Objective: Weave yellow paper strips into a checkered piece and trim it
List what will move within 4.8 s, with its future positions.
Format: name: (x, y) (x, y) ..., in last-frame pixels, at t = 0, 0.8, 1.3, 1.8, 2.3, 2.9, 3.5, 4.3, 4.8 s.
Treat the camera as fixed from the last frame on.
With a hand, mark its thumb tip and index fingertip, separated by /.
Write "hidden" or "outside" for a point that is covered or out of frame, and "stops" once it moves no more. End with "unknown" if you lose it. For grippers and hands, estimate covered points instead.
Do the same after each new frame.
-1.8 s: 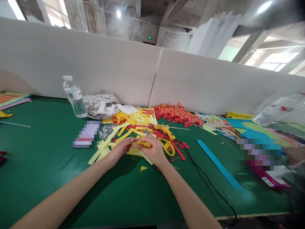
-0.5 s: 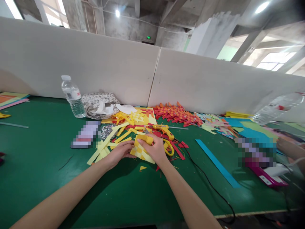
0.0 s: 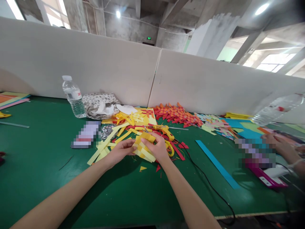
left hand: (138, 147)/(138, 143) (135, 142)/(139, 144) (135, 142)/(139, 143) (135, 142)/(139, 144) (134, 143)/(138, 144) (137, 145)/(138, 148) (137, 145)/(129, 150) stops
right hand: (143, 139)/(143, 137) (140, 142)/(141, 142) (139, 142)/(141, 142) (139, 142)/(141, 142) (140, 142)/(141, 142) (140, 141)/(141, 142) (141, 140)/(142, 137) (145, 143)/(145, 132) (150, 143)/(148, 133)

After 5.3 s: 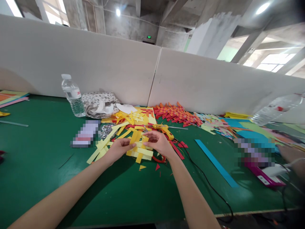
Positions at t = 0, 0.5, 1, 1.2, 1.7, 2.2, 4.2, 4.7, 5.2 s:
left hand: (137, 145)/(133, 149) (138, 146)/(134, 149) (138, 146)/(135, 147) (138, 145)/(135, 148) (137, 145)/(134, 148) (138, 147)/(128, 149) (134, 139)/(132, 144) (134, 142)/(129, 140) (136, 144)/(135, 141)
right hand: (144, 143)/(143, 135) (140, 144)/(142, 138) (140, 141)/(142, 138) (139, 142)/(141, 141) (139, 142)/(140, 141) (141, 139)/(142, 139) (139, 142)/(141, 142) stops

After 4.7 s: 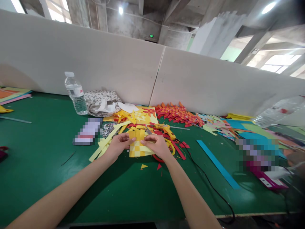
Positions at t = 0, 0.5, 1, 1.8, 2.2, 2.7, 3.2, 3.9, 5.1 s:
yellow checkered woven paper piece: (139, 143) (139, 144) (136, 147) (136, 148) (135, 147) (134, 147) (138, 141) (141, 146) (146, 151)
left hand: (136, 141)/(131, 139) (138, 143)/(137, 141) (138, 144)/(137, 141) (138, 142)/(136, 142) (137, 142)/(135, 141) (138, 142)/(136, 141) (138, 143)/(134, 140) (140, 147)/(135, 145) (140, 144)/(140, 142)
right hand: (142, 141)/(144, 142) (140, 142)/(143, 143) (138, 144)/(141, 143) (143, 142)/(142, 137) (141, 146)/(140, 143) (137, 148)/(139, 146) (141, 143)/(144, 141) (140, 142)/(142, 143) (144, 140)/(146, 141)

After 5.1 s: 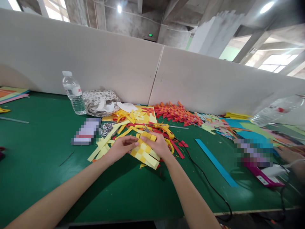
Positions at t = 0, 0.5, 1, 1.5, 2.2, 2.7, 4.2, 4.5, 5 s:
yellow checkered woven paper piece: (145, 151) (144, 153) (140, 145) (136, 146) (131, 136) (131, 137) (132, 140) (134, 142) (136, 145)
left hand: (139, 144)/(139, 141) (140, 149)/(138, 148) (137, 143)/(133, 146) (140, 147)/(136, 147) (131, 134)/(130, 131) (132, 135)/(131, 134) (135, 139)/(134, 136) (136, 141)/(136, 138) (136, 140)/(137, 139)
right hand: (143, 139)/(145, 141) (139, 141)/(141, 143) (143, 142)/(144, 132) (138, 143)/(141, 134) (139, 143)/(141, 134) (141, 141)/(145, 132) (143, 139)/(147, 128) stops

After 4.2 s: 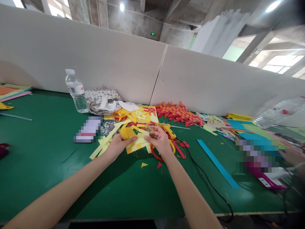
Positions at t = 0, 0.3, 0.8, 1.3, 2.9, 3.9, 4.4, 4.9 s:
yellow checkered woven paper piece: (134, 139) (135, 141) (138, 144) (138, 144) (143, 150) stops
left hand: (137, 138)/(135, 135) (138, 140)/(138, 137) (138, 139)/(138, 138) (139, 141)/(138, 140) (141, 150)/(139, 144) (140, 148)/(135, 145) (142, 148)/(138, 148) (140, 145)/(138, 147)
right hand: (145, 138)/(149, 128) (142, 139)/(146, 130) (145, 139)/(148, 129) (141, 141)/(144, 132) (141, 143)/(141, 142) unknown

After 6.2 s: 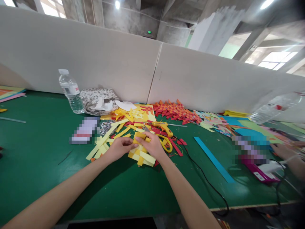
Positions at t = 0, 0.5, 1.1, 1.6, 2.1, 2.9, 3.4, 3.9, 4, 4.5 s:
yellow checkered woven paper piece: (142, 149) (139, 147) (138, 146) (137, 144) (129, 134) (127, 130) (127, 129) (127, 130) (128, 131) (136, 141)
left hand: (138, 146)/(134, 149) (137, 144)/(126, 147) (138, 145)/(137, 143) (139, 145)/(140, 139) (131, 134)/(131, 132) (131, 137)/(128, 126) (132, 138)/(129, 125) (130, 135)/(129, 128) (132, 136)/(130, 130) (138, 146)/(137, 143)
right hand: (137, 138)/(138, 140) (143, 140)/(144, 130) (140, 142)/(141, 132) (139, 141)/(141, 133) (140, 133)/(144, 130) (135, 138)/(136, 135) (135, 138)/(137, 136) (135, 137)/(138, 136) (142, 133)/(144, 132) (138, 136)/(140, 138)

